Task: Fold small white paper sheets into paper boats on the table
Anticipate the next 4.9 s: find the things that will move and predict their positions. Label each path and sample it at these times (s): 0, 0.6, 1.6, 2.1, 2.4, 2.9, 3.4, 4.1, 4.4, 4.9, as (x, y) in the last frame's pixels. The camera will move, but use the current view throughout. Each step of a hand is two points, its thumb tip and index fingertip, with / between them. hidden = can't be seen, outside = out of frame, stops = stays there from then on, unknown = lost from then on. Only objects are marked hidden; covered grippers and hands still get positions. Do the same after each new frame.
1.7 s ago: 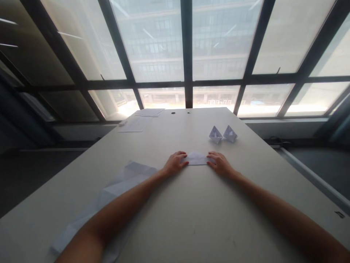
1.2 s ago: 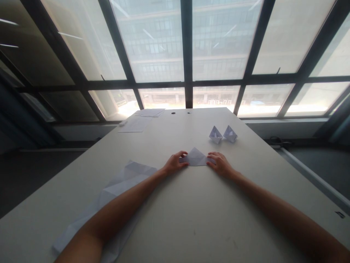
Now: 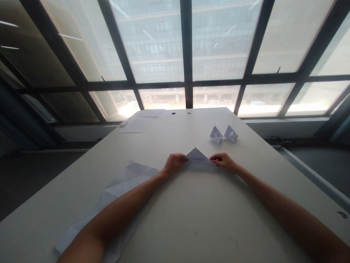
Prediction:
right hand: (211, 162)/(210, 162) (211, 162)/(209, 164) (211, 162)/(213, 163) (212, 164)/(213, 164) (211, 163)/(212, 166) stops

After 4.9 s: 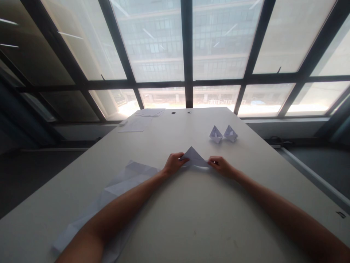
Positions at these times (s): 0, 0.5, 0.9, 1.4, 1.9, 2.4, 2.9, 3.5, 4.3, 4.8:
folded white paper sheet: (194, 158) (194, 159) (195, 161) (194, 159) (193, 156) (192, 157) (193, 157) (193, 158) (195, 155) (198, 152)
right hand: (207, 162)/(211, 168) (207, 163)/(210, 167) (208, 162)/(211, 167) (209, 160)/(207, 156) (209, 158)/(206, 156) (207, 162)/(207, 166) (207, 161)/(210, 168) (206, 164)/(208, 167) (208, 160)/(214, 165) (212, 157)/(215, 164)

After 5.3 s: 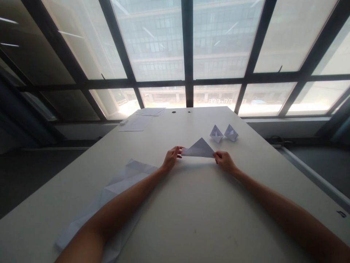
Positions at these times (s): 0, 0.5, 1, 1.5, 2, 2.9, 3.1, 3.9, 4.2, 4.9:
left hand: (180, 147)/(185, 153) (186, 154)/(182, 146) (186, 153)/(187, 154) (187, 153)/(187, 157) (189, 158)/(189, 158) (187, 153)/(186, 153) (182, 148)/(187, 152) (189, 158)/(188, 152) (187, 153)/(187, 156) (185, 151)/(184, 151)

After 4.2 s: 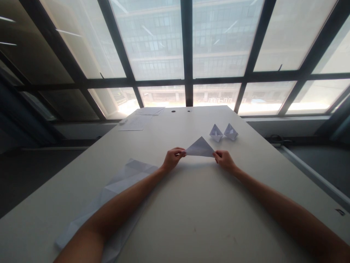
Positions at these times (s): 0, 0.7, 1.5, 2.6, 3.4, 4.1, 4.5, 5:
folded white paper sheet: (200, 148) (199, 149) (199, 150) (199, 157) stops
left hand: (187, 152)/(186, 155) (185, 150)/(184, 150) (187, 153)/(187, 151) (186, 159)/(190, 157) (192, 168)/(192, 155) (187, 160)/(180, 150) (193, 165)/(195, 154) (194, 169)/(195, 157)
right hand: (213, 154)/(217, 160) (212, 155)/(216, 161) (212, 154)/(216, 161) (213, 156)/(215, 156) (204, 166)/(208, 154) (206, 164)/(214, 154) (205, 163)/(209, 152) (205, 163)/(210, 154)

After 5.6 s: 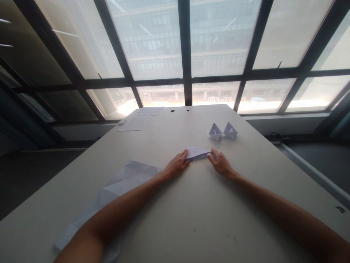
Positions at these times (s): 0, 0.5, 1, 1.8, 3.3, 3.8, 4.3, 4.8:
folded white paper sheet: (197, 153) (195, 152) (192, 154) (191, 161) (193, 167) stops
left hand: (190, 162)/(189, 151) (187, 158)/(189, 150) (186, 153)/(188, 148) (185, 152)/(187, 145) (194, 169)/(196, 157) (195, 171)/(196, 156) (192, 165)/(195, 156) (192, 165)/(195, 156)
right hand: (209, 155)/(211, 149) (207, 155)/(206, 148) (204, 159)/(200, 150) (205, 164)/(193, 156) (199, 175)/(193, 163) (200, 166)/(200, 155) (199, 173)/(192, 164) (198, 179)/(191, 176)

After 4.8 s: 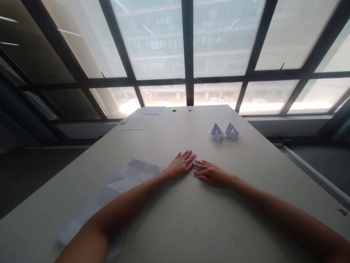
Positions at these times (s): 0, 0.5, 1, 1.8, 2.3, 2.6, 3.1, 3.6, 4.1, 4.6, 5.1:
left hand: (194, 164)/(196, 156) (194, 166)/(196, 155) (196, 169)/(201, 162) (195, 171)/(200, 161) (195, 171)/(201, 161) (196, 172)/(201, 160) (193, 164)/(198, 158) (191, 161)/(193, 163) (194, 166)/(197, 164) (195, 170)/(200, 162) (195, 170)/(200, 163)
right hand: (199, 178)/(192, 175) (203, 168)/(198, 163) (205, 162)/(204, 155) (203, 168)/(200, 157) (205, 162)/(201, 153) (202, 169)/(197, 157) (205, 165)/(201, 157) (204, 167)/(204, 162) (204, 168)/(198, 163) (204, 167)/(200, 160) (204, 167)/(200, 161)

